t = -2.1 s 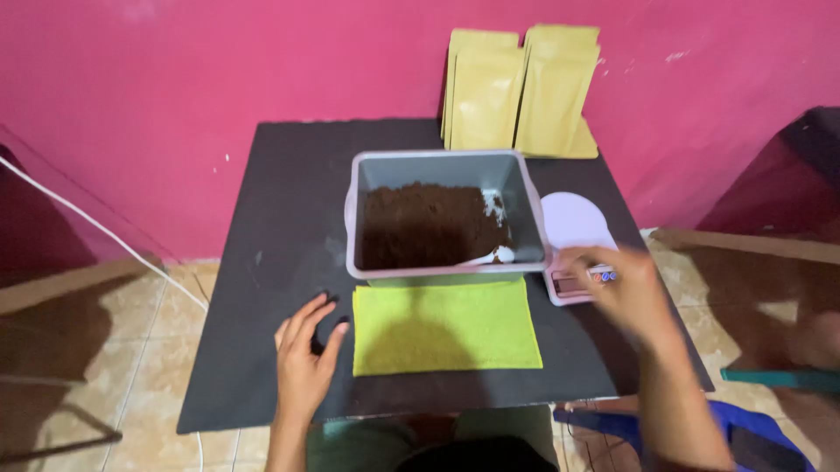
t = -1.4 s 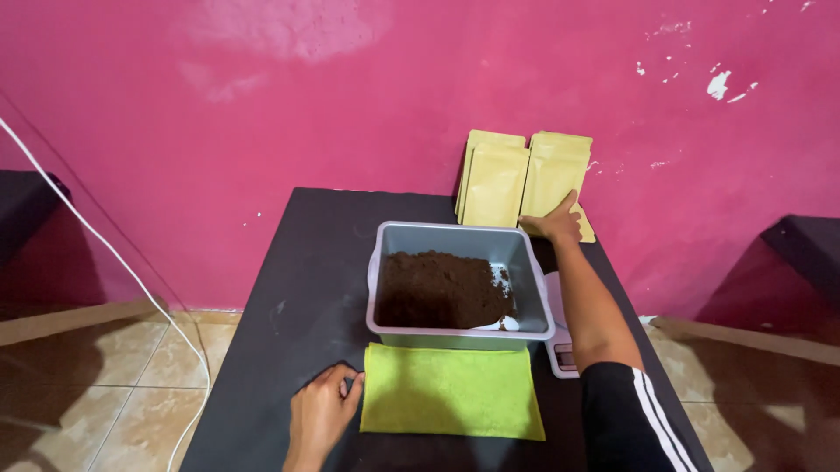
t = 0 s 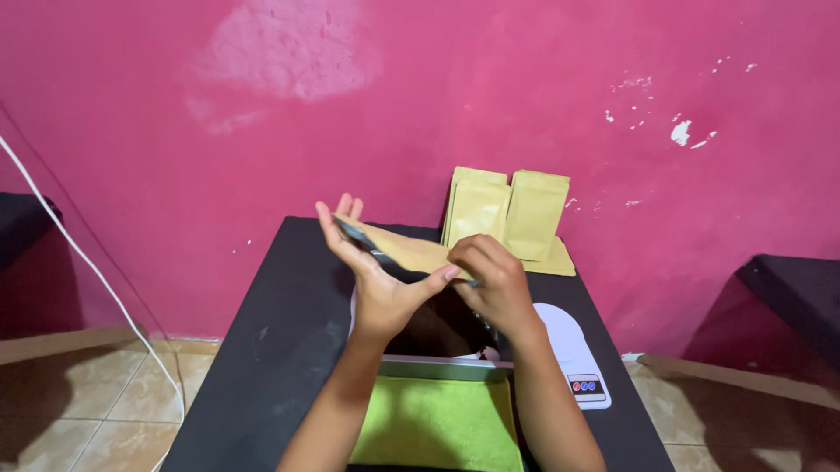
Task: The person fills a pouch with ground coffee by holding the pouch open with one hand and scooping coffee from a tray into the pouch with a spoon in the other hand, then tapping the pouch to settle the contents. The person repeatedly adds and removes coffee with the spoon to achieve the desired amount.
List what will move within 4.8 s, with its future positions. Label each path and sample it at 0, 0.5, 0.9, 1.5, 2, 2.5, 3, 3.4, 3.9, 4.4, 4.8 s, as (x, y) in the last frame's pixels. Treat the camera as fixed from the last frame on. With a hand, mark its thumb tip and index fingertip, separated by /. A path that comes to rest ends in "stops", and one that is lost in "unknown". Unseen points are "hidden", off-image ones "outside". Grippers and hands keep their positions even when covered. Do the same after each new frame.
tan foil-lined paper pouch: (407, 250) (421, 247) (429, 243) (434, 241) (440, 252) (421, 249) (440, 233) (435, 231) (436, 229) (435, 236) (391, 217)
left hand: (451, 268)/(317, 205) (460, 299)/(409, 204) (475, 296)/(459, 220) (468, 282)/(434, 221) (459, 305)/(440, 219) (459, 293)/(444, 213) (442, 273)/(419, 206) (458, 276)/(419, 202) (455, 275)/(433, 207) (448, 249)/(423, 212) (410, 258)/(350, 176)
right hand: (450, 277)/(455, 257) (479, 281)/(484, 259) (470, 273)/(481, 259) (479, 281)/(494, 270) (498, 259)/(501, 257) (470, 278)/(480, 259) (485, 261)/(496, 256) (486, 260)/(499, 253) (487, 253)/(496, 247) (460, 279)/(469, 267) (470, 283)/(473, 280)

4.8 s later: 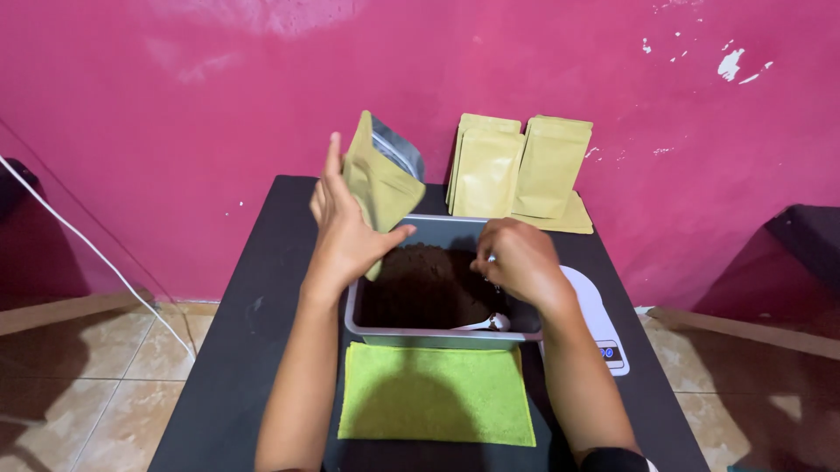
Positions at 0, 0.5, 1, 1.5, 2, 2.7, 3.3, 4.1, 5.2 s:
tan foil-lined paper pouch: (382, 186) (383, 192) (378, 180) (409, 203) (416, 211) (486, 143) (482, 149) (408, 199) (397, 209)
left hand: (409, 229)/(336, 134) (434, 207)/(333, 148) (415, 192)/(320, 159) (355, 172)/(335, 162) (367, 201)/(355, 202) (385, 206)/(390, 206) (451, 267)/(440, 267) (418, 198)/(334, 169) (414, 203)/(315, 158)
right hand: (477, 254)/(479, 251) (463, 242)/(466, 225) (446, 241)/(450, 227) (487, 209)/(484, 207) (506, 211)/(503, 211) (558, 184)/(554, 185) (555, 188)/(555, 188) (489, 233)/(482, 226) (471, 215)/(482, 204)

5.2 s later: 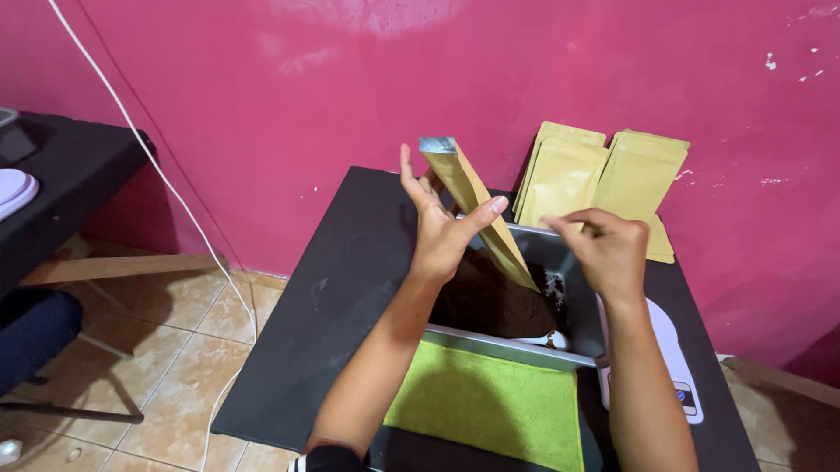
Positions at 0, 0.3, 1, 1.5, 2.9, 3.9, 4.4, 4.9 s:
tan foil-lined paper pouch: (476, 207) (494, 216) (500, 223) (494, 209) (532, 235) (438, 183) stops
left hand: (496, 203)/(404, 149) (510, 225)/(430, 145) (530, 279)/(468, 149) (521, 262)/(453, 139) (571, 261)/(525, 194) (475, 217)/(411, 130) (465, 214)/(394, 130) (463, 215)/(402, 132)
right hand: (550, 223)/(562, 214) (521, 294)/(541, 176) (504, 315)/(498, 206) (568, 237)/(565, 206) (547, 273)/(553, 262) (526, 262)/(549, 255) (563, 346)/(553, 339) (559, 327)/(553, 326)

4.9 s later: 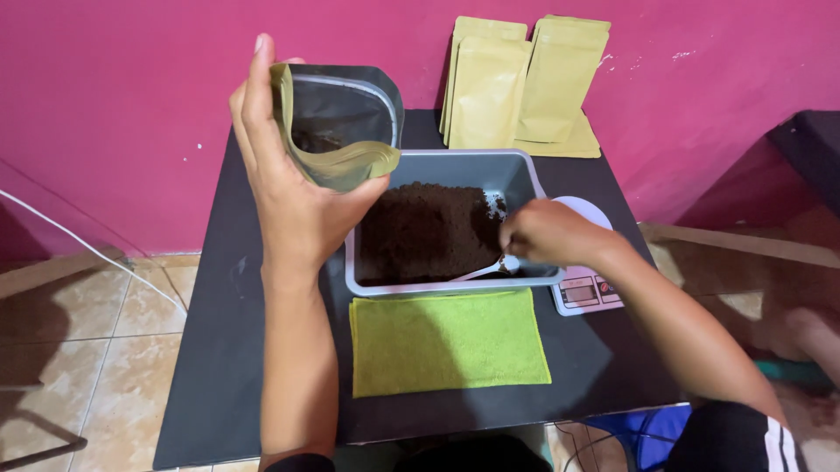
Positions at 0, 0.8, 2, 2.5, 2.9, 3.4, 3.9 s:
tan foil-lined paper pouch: (337, 127) (296, 143) (343, 141) (429, 143) (453, 164) (473, 175) (465, 177)
white plastic spoon: (487, 270) (480, 257) (493, 227) (506, 209) (520, 198) (525, 233) (527, 215)
left hand: (390, 160)/(265, 58) (387, 162)/(225, 76) (403, 175)/(259, 69) (457, 200)/(387, 61) (492, 216)/(414, 76) (508, 223)/(452, 81) (496, 228)/(452, 86)
right hand: (515, 250)/(509, 250) (505, 250)/(499, 246) (504, 247)/(504, 235) (508, 214)/(503, 209) (520, 199)/(514, 192) (526, 228)/(523, 230) (535, 201)/(530, 210)

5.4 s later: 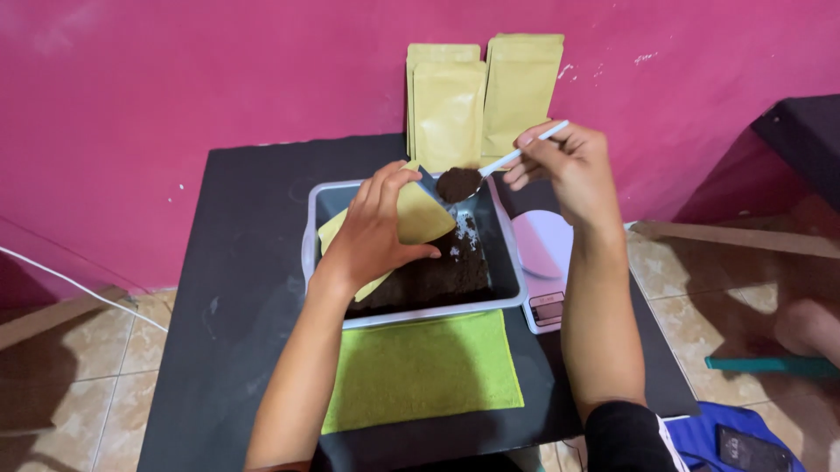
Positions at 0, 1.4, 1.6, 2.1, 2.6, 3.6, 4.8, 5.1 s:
tan foil-lined paper pouch: (394, 227) (386, 217) (381, 218) (382, 223) (384, 226) (373, 198) (334, 189) (311, 186)
white plastic spoon: (503, 161) (452, 181) (447, 195) (443, 181) (474, 165) (464, 220) (426, 284) (426, 284)
left hand: (435, 253)/(416, 176) (444, 237)/(413, 183) (443, 244)/(412, 180) (442, 258)/(418, 157) (440, 253)/(415, 152) (415, 215)/(329, 114) (328, 165)/(247, 126) (288, 167)/(206, 158)
right hand: (529, 137)/(522, 141) (455, 182)/(451, 175) (447, 201)/(439, 198) (453, 185)/(447, 181) (493, 155)/(489, 153) (466, 222)/(458, 216) (451, 269)/(425, 232) (441, 288)/(424, 231)

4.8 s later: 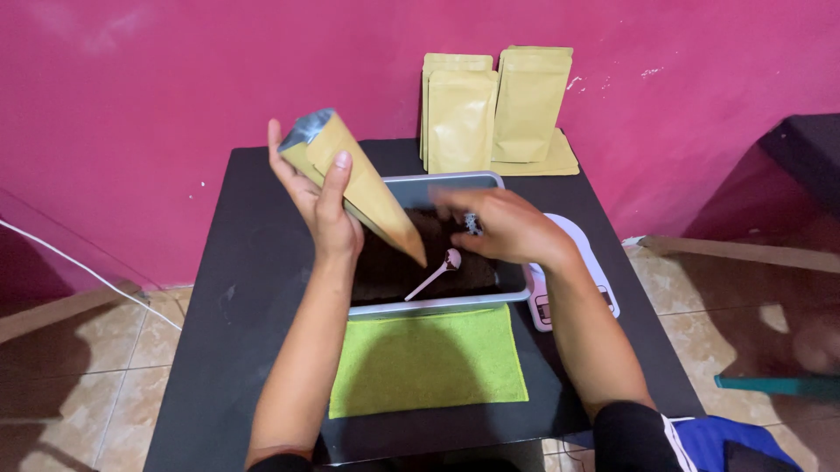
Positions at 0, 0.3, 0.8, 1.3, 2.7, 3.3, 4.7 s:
tan foil-lined paper pouch: (353, 182) (332, 179) (317, 184) (318, 186) (321, 186) (328, 199) (320, 200)
left hand: (350, 159)/(277, 122) (313, 159)/(239, 149) (293, 163)/(215, 160) (294, 166)/(215, 169) (282, 161)/(220, 161) (258, 174)/(252, 131) (233, 171)/(261, 124)
right hand: (459, 262)/(436, 227) (450, 281)/(435, 228) (450, 265)/(442, 214) (434, 239)/(447, 236) (440, 217)/(457, 213) (408, 227)/(412, 164) (433, 229)/(455, 224)

